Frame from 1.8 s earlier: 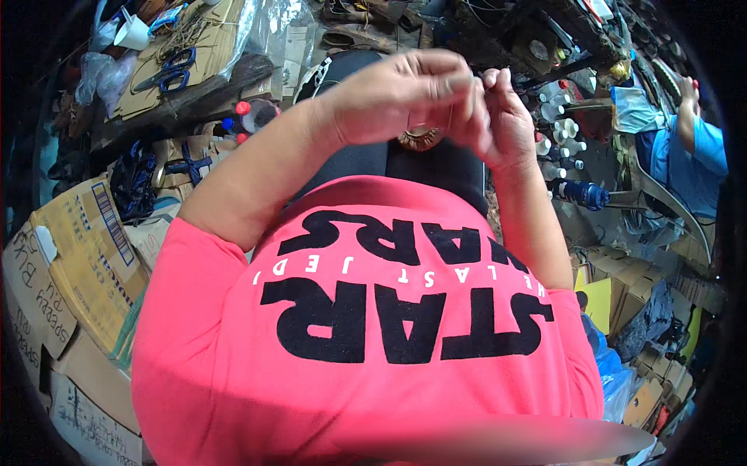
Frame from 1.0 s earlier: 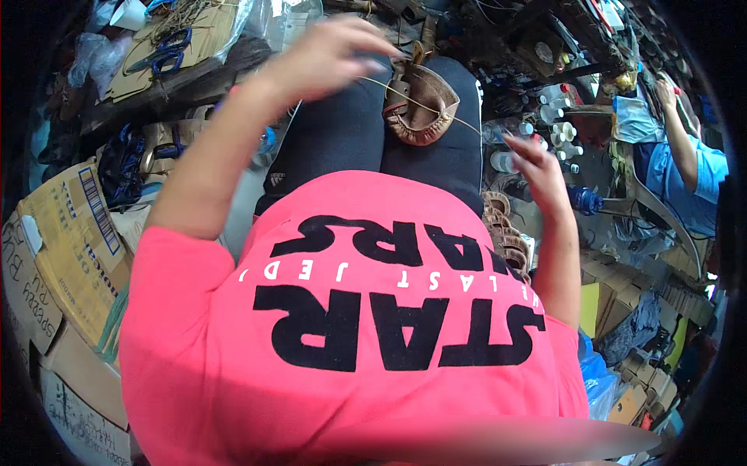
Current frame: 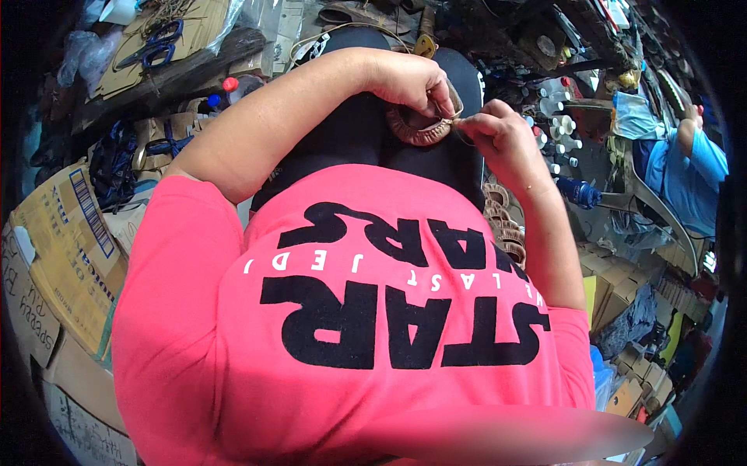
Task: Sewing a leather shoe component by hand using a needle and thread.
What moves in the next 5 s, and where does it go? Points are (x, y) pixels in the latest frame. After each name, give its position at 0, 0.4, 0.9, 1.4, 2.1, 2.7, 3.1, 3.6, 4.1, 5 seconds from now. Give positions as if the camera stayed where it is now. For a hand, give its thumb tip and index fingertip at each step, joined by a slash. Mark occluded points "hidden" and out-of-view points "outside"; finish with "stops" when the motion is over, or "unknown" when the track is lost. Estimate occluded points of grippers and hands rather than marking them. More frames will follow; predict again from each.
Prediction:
tan sewing thread: (458, 130) (429, 126) (445, 111) (440, 108) (454, 118) (455, 119) (453, 117) (448, 114) (449, 116) (457, 120)
left hand: (431, 118)/(450, 118) (439, 106)/(446, 94) (302, 47)/(297, 51) outside/(290, 4) (456, 109)/(450, 97) (450, 104)/(453, 102) (451, 105)/(456, 104) (445, 105)/(454, 106) (438, 110)/(454, 109) (440, 113)/(455, 110)
right hand: (476, 134)/(463, 125) (454, 126)/(451, 119) (646, 195)/(642, 174) (529, 211)/(538, 224) (463, 128)/(471, 127) (483, 132)/(475, 119) (479, 129)/(472, 117) (477, 130)/(471, 119) (478, 132)/(471, 120) (473, 123)/(461, 114)

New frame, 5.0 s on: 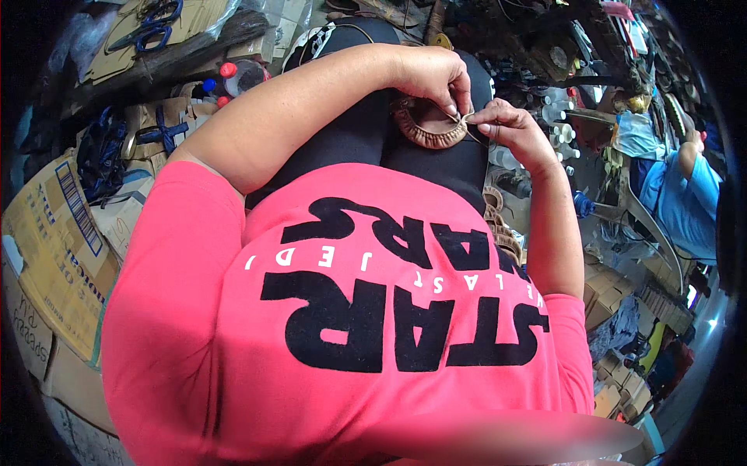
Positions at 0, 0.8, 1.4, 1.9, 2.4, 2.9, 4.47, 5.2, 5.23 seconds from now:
brown leather shoe upper: (432, 114) (434, 105) (435, 106) (434, 113) (442, 108) (440, 109) (434, 102) (444, 103) (442, 106)
tan sewing thread: (465, 126) (435, 106) (450, 121) (453, 122) (450, 119) (452, 118) (438, 106) stops
left hand: (448, 118)/(463, 116) (404, 106)/(424, 101) (420, 106)/(438, 104) (435, 108)/(447, 108) (432, 113)/(428, 107) (436, 114)/(438, 108) (332, 59)/(329, 58) unknown
right hand: (481, 131)/(469, 120) (475, 147)/(465, 127) (482, 137)/(464, 121) (475, 135)/(460, 118) (473, 138)/(462, 120) (460, 128)/(457, 117) (533, 145)/(529, 143) (579, 231)/(579, 223) (584, 244)/(585, 236)

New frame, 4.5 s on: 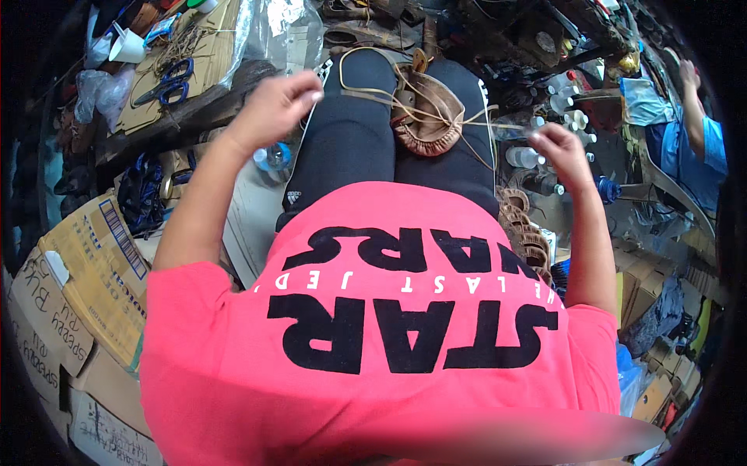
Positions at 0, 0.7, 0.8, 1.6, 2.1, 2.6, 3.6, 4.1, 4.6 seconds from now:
brown leather shoe upper: (427, 113) (427, 111) (424, 114) (427, 124) (424, 131) (424, 119) (423, 114) (416, 105) (400, 76)
tan sewing thread: (432, 116) (431, 114) (426, 115) (447, 121) (450, 132) (441, 124) (421, 105) (408, 106) (290, 65)
left hand: (326, 93)/(325, 93) (78, 106)/(74, 103) (66, 121)/(61, 120) (448, 118)/(448, 115) (435, 131)/(454, 128) (328, 124)/(313, 123) (396, 53)/(387, 42) (375, 61)/(372, 47) (377, 93)/(371, 70)
right hand: (535, 134)/(531, 133) (608, 215)/(606, 207) (615, 227)/(615, 219) (467, 130)/(463, 123) (473, 134)/(461, 128) (645, 167)/(638, 153) (460, 116)/(454, 90) (437, 131)/(450, 133) (428, 103)/(442, 109)

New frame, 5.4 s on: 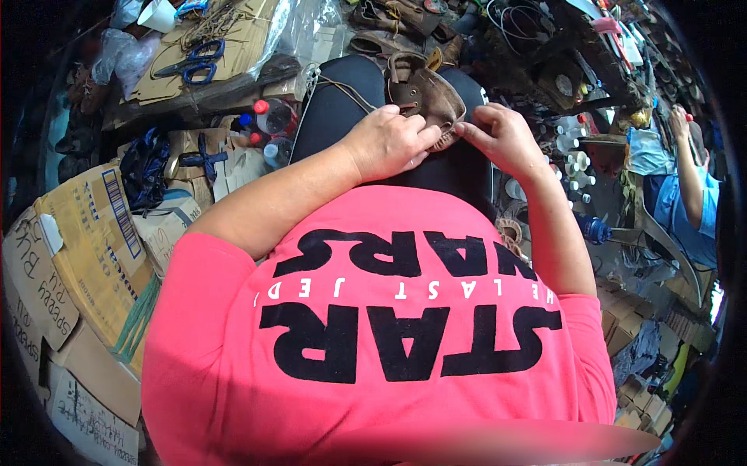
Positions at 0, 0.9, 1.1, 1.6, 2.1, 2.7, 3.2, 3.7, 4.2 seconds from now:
brown leather shoe upper: (430, 103) (427, 126) (427, 126) (427, 127) (429, 127) (424, 127) (423, 115) (430, 116) (431, 117)
tan sewing thread: (348, 93) (465, 137) (465, 138) (464, 137) (466, 137) (443, 128) (406, 106) (446, 130) (450, 135)
metal sewing needle: hidden (466, 127) (463, 128) (459, 127) hidden hidden hidden (438, 124) hidden
left hand: (422, 153)/(431, 136) (449, 119)/(450, 112) (448, 117)/(451, 115) (446, 121)/(455, 121) (440, 129)/(456, 124) (442, 119)/(451, 111) (310, 85)/(350, 71) (415, 119)/(429, 115) (421, 125)/(429, 122)
right hand: (464, 124)/(483, 125) (490, 143)/(476, 129) (487, 139)/(473, 129) (477, 136)/(467, 126) (474, 135)/(462, 128) (462, 133)/(458, 125) (470, 154)/(456, 136) (482, 142)/(457, 126) (478, 144)/(454, 128)

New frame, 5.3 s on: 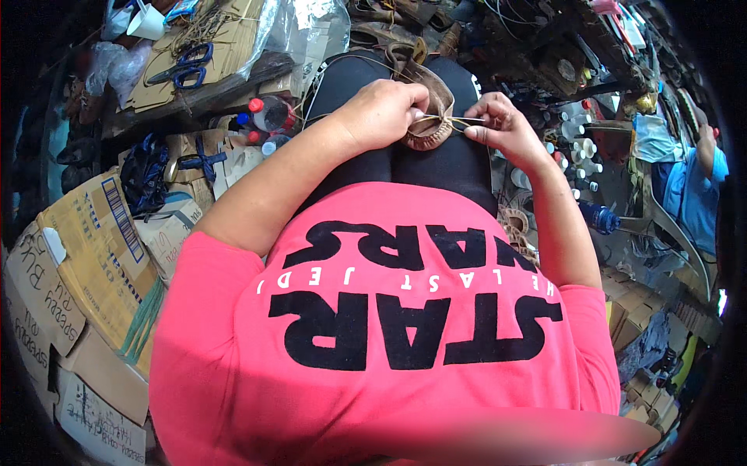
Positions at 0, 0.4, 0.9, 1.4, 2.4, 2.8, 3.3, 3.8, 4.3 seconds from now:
brown leather shoe upper: (430, 105) (435, 102) (421, 104) (421, 109) (421, 119) (422, 120) (416, 123) (418, 108) (416, 109)
tan sewing thread: (447, 120) (463, 116) (438, 122) (360, 64) (461, 119) (428, 119) (423, 122) (433, 121) (423, 109)
metal sewing needle: (467, 119) hidden hidden hidden (454, 110) (449, 120) hidden hidden hidden
left hand: (420, 115)/(418, 109) (433, 118)/(432, 113) (403, 119)/(409, 118) (487, 135)/(478, 146) (437, 109)/(441, 98) (435, 118)/(442, 113) (426, 121)/(438, 117) (365, 132)/(362, 118) (261, 36)/(253, 69)
right hand: (467, 128)/(470, 123) (506, 94)/(510, 91) (474, 126)/(468, 122) (516, 55)/(493, 65) (476, 114)/(466, 107) (462, 130)/(457, 122) (457, 128)/(446, 126) (531, 131)/(516, 126) (530, 174)/(541, 185)

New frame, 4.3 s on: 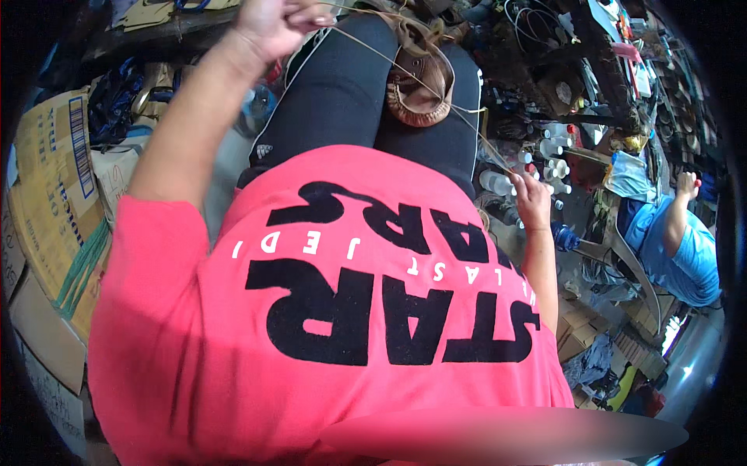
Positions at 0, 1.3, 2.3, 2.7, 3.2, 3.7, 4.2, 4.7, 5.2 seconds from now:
brown leather shoe upper: (420, 85) (406, 57) (426, 96) (429, 96) (429, 95) (427, 95) (426, 98) stops
tan sewing thread: (426, 87) (389, 72) (445, 107) (453, 110) (464, 113) (454, 111) (453, 114) (451, 115) (445, 112)
metal sewing needle: hidden hidden hidden hidden (486, 107) (464, 117) (457, 116) (456, 116) hidden
left hand: outside outside (453, 96)/(453, 90) (459, 103)/(453, 94) (459, 98)/(462, 95) (448, 97)/(459, 100) (446, 99)/(457, 103) (440, 102)/(450, 104) (436, 103)/(449, 105)
right hand: (508, 178)/(516, 191) (423, 101)/(431, 95) (455, 116)/(467, 125) (475, 135)/(490, 156) (499, 132)/(495, 126) (486, 128)/(475, 119) (476, 132)/(468, 118) (474, 134)/(467, 118) (468, 125)/(461, 112)

